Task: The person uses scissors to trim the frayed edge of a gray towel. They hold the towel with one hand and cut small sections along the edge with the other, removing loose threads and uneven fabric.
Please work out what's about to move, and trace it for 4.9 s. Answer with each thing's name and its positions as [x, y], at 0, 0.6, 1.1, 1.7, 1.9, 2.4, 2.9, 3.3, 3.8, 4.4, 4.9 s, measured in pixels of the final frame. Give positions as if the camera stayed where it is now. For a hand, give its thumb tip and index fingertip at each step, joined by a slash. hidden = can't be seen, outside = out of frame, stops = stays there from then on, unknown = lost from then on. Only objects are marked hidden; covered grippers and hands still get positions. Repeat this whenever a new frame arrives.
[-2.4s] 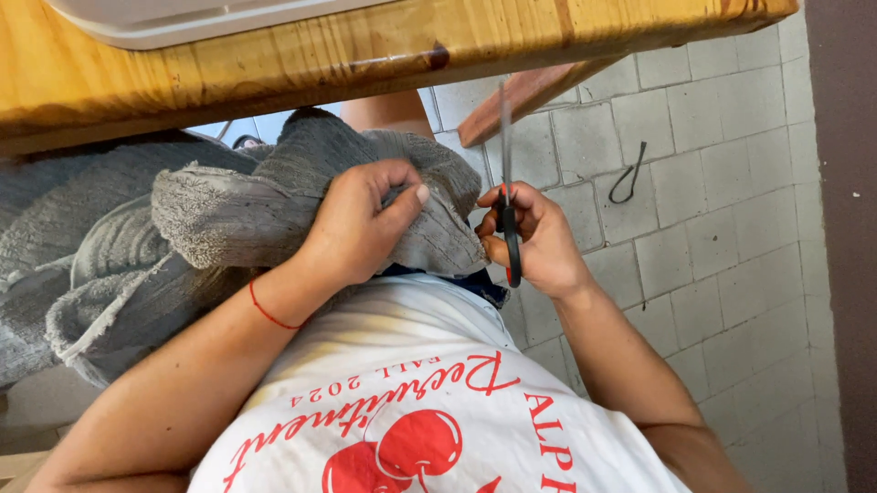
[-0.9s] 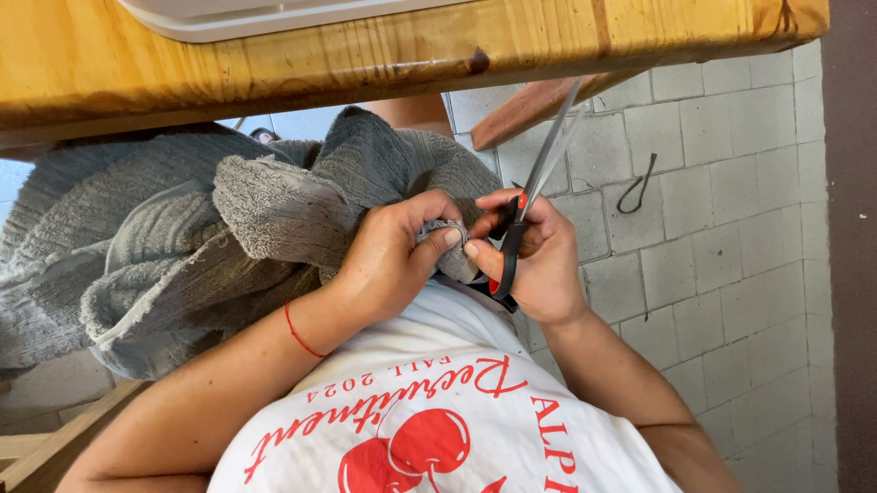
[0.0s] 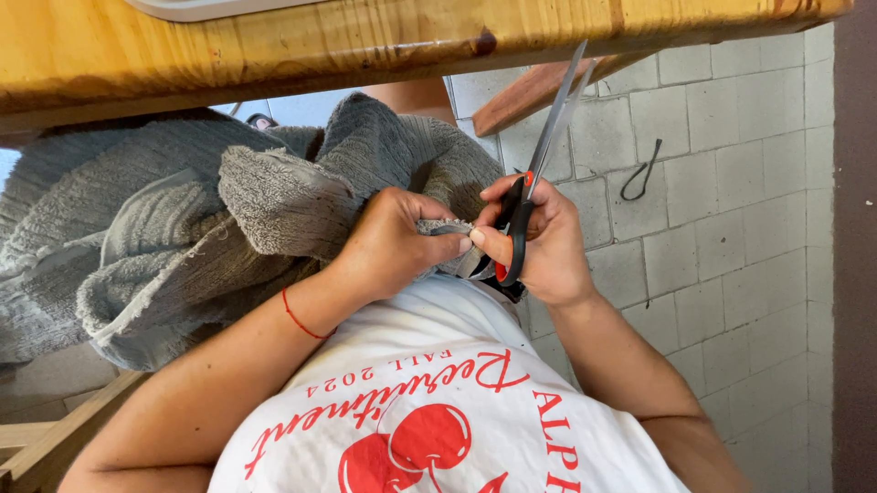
black and red scissors: [529, 181] [524, 253] [514, 255] [528, 259] [526, 254] [530, 250] [540, 251] [527, 258] [528, 252] [542, 241] [577, 248]
left hand: [464, 243]/[464, 241] [464, 238]/[473, 226] [466, 235]/[470, 226] [471, 250]/[467, 240] [471, 256]/[468, 241] [468, 250]/[465, 240] [462, 233]/[464, 223] [465, 234]/[461, 221] [463, 237]/[459, 222] [456, 233]/[460, 206] [444, 220]/[452, 212]
right hand: [468, 236]/[485, 197] [529, 322]/[529, 251] [514, 318]/[519, 268] [537, 319]/[534, 264] [535, 309]/[533, 255] [546, 292]/[551, 259] [549, 308]/[553, 260] [533, 314]/[540, 273] [536, 302]/[545, 268] [555, 283]/[565, 250] [577, 295]/[588, 262]

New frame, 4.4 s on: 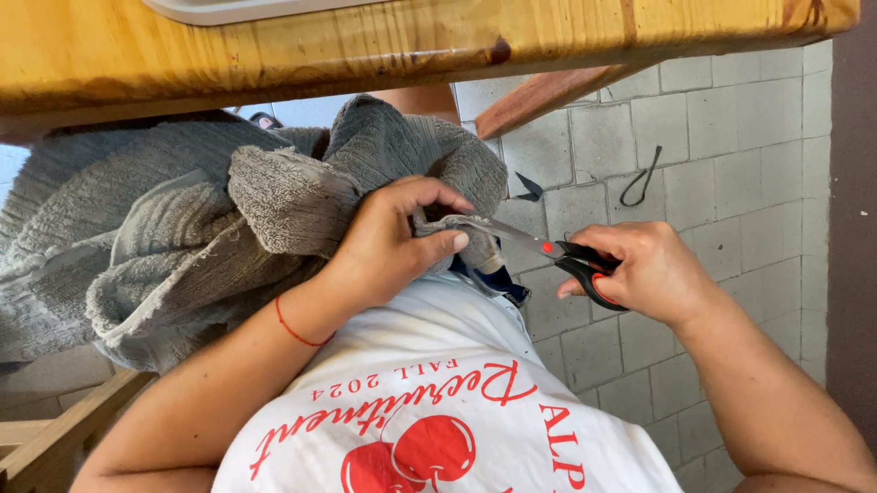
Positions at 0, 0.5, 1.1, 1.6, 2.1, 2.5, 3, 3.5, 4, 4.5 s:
black and red scissors: [547, 248] [582, 255] [558, 266] [549, 268] [543, 277] [537, 269] [537, 268] [539, 265] [549, 259] [568, 263]
left hand: [462, 239]/[468, 212] [452, 226]/[460, 218] [484, 230]/[486, 230] [483, 242]/[479, 227] [475, 232]/[453, 200] [474, 230]/[453, 198] [479, 244]/[468, 236] [478, 259]/[472, 244] [471, 251]/[469, 236] [473, 231]/[458, 225]
right hand: [559, 290]/[570, 257] [581, 303]/[593, 270] [560, 314]/[570, 281] [547, 321]/[560, 287] [547, 337]/[560, 301] [541, 324]/[555, 296] [540, 321]/[554, 296] [551, 321]/[561, 283] [565, 304]/[575, 277] [574, 312]/[585, 282]

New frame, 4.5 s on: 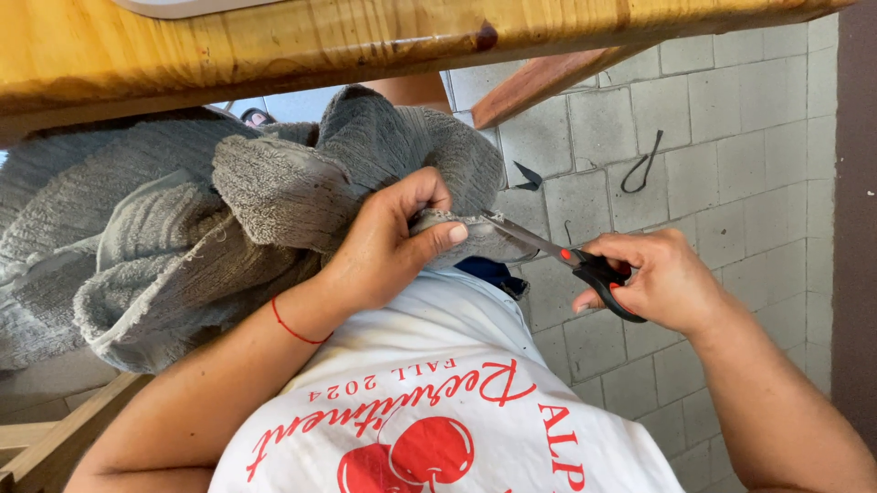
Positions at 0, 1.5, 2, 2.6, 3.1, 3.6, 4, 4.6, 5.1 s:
black and red scissors: [565, 255] [543, 254] [539, 252] [539, 249] [582, 246] [565, 258] [550, 259] [545, 257] [539, 247]
left hand: [466, 226]/[449, 220] [469, 239]/[466, 229] [466, 238]/[463, 231] [473, 240]/[471, 224] [440, 226]/[436, 222] [475, 235]/[480, 224] [467, 217]/[471, 224] [476, 243]/[472, 226] [465, 234]/[462, 225]
right hand: [572, 305]/[582, 274] [551, 304]/[560, 265] [547, 303]/[556, 265] [548, 297]/[558, 263] [580, 308]/[597, 263] [568, 311]/[581, 273] [555, 311]/[564, 278] [549, 314]/[560, 270] [545, 299]/[554, 263]

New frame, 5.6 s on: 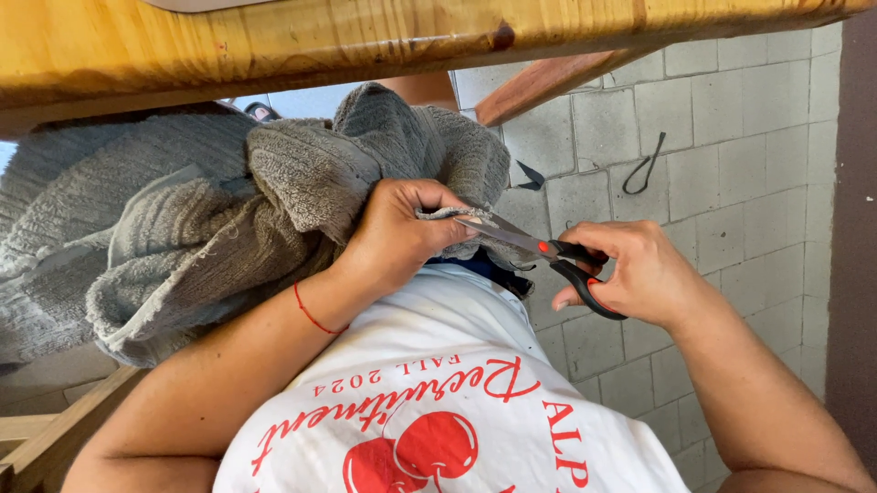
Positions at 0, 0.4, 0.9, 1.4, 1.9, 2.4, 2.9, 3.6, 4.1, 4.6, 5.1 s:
black and red scissors: [543, 246] [545, 243] [538, 241] [570, 237] [559, 247] [560, 247] [562, 251] [561, 241] [559, 232] [585, 238] [565, 240]
left hand: [480, 236]/[476, 224] [476, 237]/[471, 226] [477, 244]/[475, 228] [453, 219]/[466, 202] [477, 234]/[480, 221] [475, 232]/[476, 219] [469, 220]/[462, 239] [460, 206]/[468, 229] [461, 211]/[476, 220] [450, 207]/[456, 215] [476, 219]/[480, 228]
right hand: [547, 303]/[560, 259] [549, 292]/[560, 256] [548, 285]/[559, 246] [570, 288]/[582, 252] [563, 301]/[574, 264] [566, 297]/[576, 263] [576, 309]/[579, 264] [582, 282]/[590, 256] [600, 261]/[592, 250] [587, 293]/[605, 255] [575, 296]/[587, 256]

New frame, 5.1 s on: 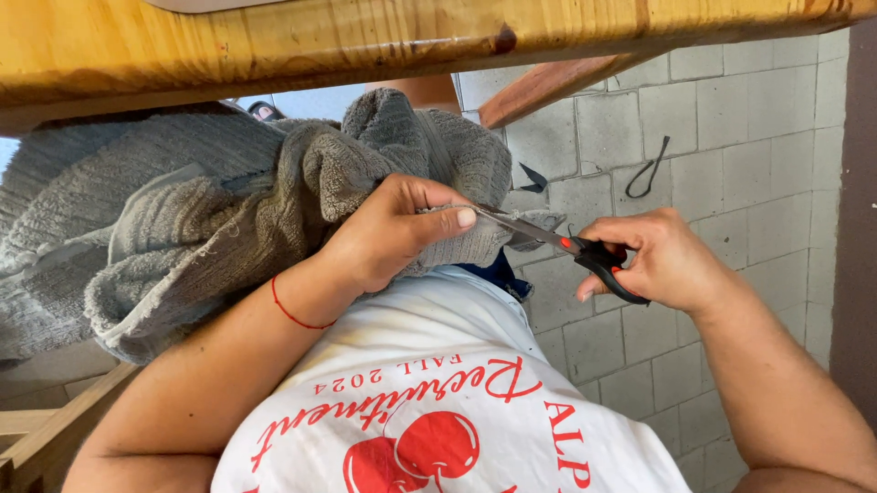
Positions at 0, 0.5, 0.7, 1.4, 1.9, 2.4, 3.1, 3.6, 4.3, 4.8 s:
black and red scissors: [566, 244] [557, 234] [556, 231] [551, 230] [563, 226] [585, 230] [563, 232] [565, 229] [557, 227] [549, 227]
left hand: [476, 222]/[480, 230] [479, 227]/[451, 245] [476, 229]/[469, 245] [481, 233]/[490, 232] [466, 233]/[473, 227] [469, 237]/[477, 213] [479, 215]/[436, 237] [480, 220]/[431, 238] [479, 225]/[444, 247] [481, 231]/[465, 247]
right hand: [574, 299]/[587, 260] [575, 285]/[580, 240] [579, 272]/[582, 238] [571, 276]/[577, 233] [581, 269]/[592, 237] [591, 288]/[597, 241] [580, 289]/[578, 242] [600, 255]/[581, 246] [586, 262]/[583, 239] [585, 258]/[583, 239]

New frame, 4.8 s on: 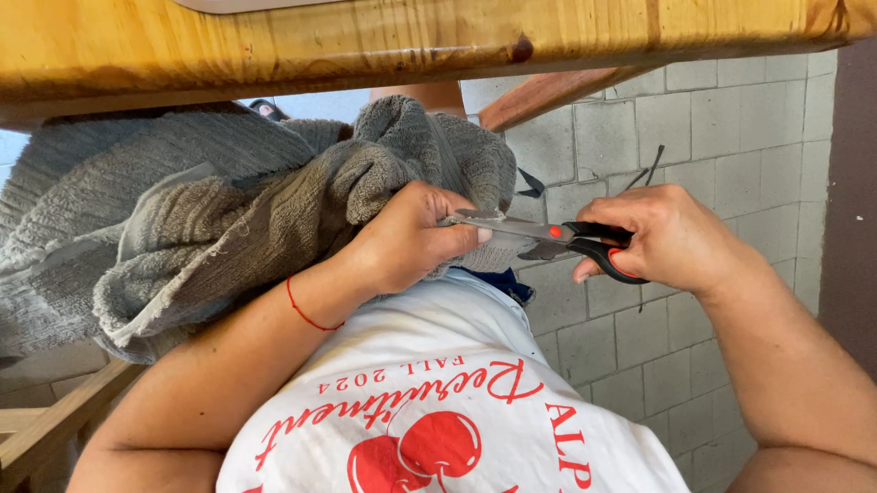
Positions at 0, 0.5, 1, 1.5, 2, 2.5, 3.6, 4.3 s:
black and red scissors: [555, 233] [573, 197] [566, 172] [550, 187] [546, 187] [460, 215] [542, 218] [550, 187]
left hand: [491, 236]/[474, 251] [478, 225]/[482, 245] [422, 201]/[439, 217] [471, 244]/[483, 249] [484, 262]/[483, 257] [485, 249]/[487, 244] [481, 251]/[485, 244] [463, 224]/[461, 239]
right hand: [590, 264]/[588, 246] [540, 265]/[544, 208] [524, 248]/[524, 215] [513, 270]/[504, 232] [507, 279]/[491, 212] [502, 275]/[491, 228] [546, 311]/[527, 269] [489, 259]/[502, 242]

